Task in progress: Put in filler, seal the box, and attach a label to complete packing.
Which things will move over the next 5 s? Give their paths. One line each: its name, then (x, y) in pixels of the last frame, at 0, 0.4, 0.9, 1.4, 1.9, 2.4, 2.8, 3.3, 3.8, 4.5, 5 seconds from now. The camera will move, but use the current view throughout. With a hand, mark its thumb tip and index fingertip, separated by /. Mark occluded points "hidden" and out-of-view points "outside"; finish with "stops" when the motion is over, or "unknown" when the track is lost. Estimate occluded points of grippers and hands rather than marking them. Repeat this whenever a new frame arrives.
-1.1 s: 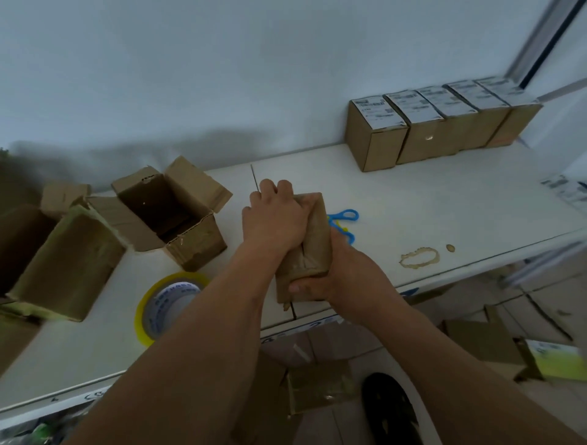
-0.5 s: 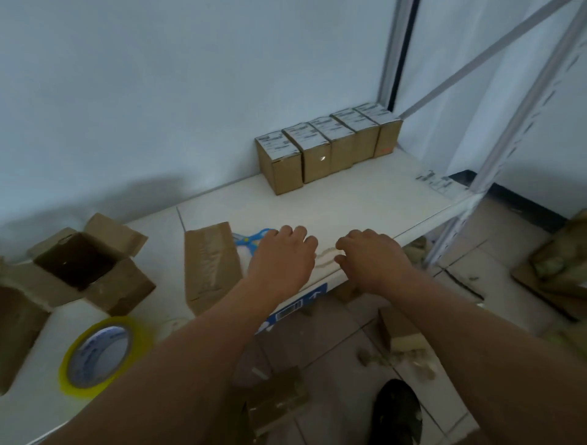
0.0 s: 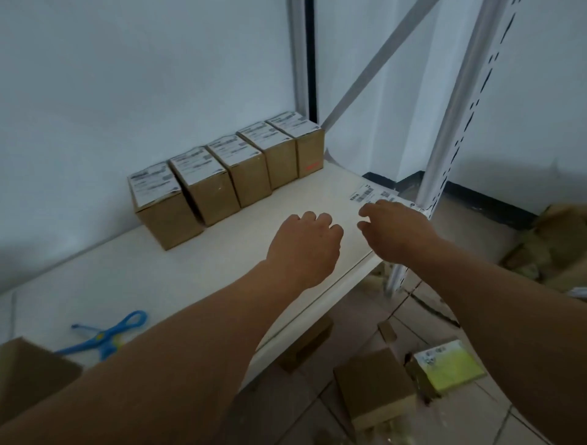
small sealed cardboard box: (32, 378) (32, 378) (32, 378) (32, 378) (32, 378) (32, 378) outside outside outside (43, 440) (49, 437)
white shipping label: (376, 195) (370, 196) (362, 188) (243, 271) (23, 393) outside outside outside outside outside outside
left hand: (341, 235)/(332, 226) (357, 219)/(346, 217) (340, 216)/(329, 216) (170, 276)/(169, 269) outside outside outside outside outside outside outside
right hand: (358, 218)/(361, 211) (368, 207)/(382, 188) (359, 206)/(374, 186) (250, 257)/(261, 268) (47, 358)/(41, 371) outside outside outside outside outside/(3, 375) outside

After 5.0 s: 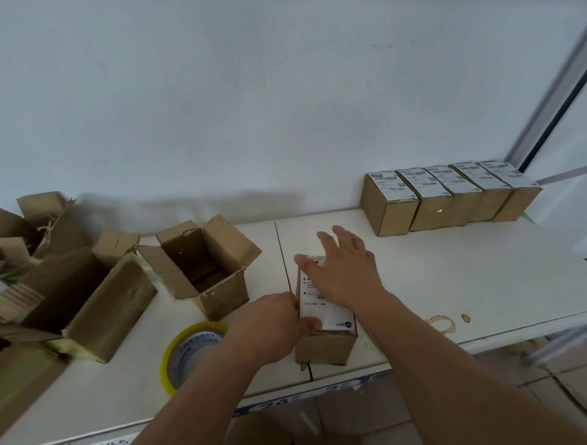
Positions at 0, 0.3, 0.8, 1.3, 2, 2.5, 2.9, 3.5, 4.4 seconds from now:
small sealed cardboard box: (327, 321) (325, 323) (325, 320) (327, 320) (326, 321) (326, 322) (325, 321) (333, 292) (372, 226)
white shipping label: (323, 303) (319, 308) (323, 302) (326, 297) (323, 296) (326, 293) (327, 294) (337, 273) (376, 205)
left hand: (321, 313)/(304, 304) (320, 314)/(305, 318) (320, 308)/(306, 317) (319, 303)/(306, 314) (316, 313)/(303, 323) (316, 312)/(303, 322) (313, 312)/(304, 325) (314, 289)/(313, 300) (347, 234)/(338, 230)
right hand: (299, 252)/(318, 229) (296, 263)/(309, 255) (300, 249)/(317, 271) (302, 248)/(313, 252) (299, 266)/(331, 241) (322, 272)/(357, 260) (327, 291)/(334, 301) (335, 300)/(343, 297) (381, 220)/(379, 236)

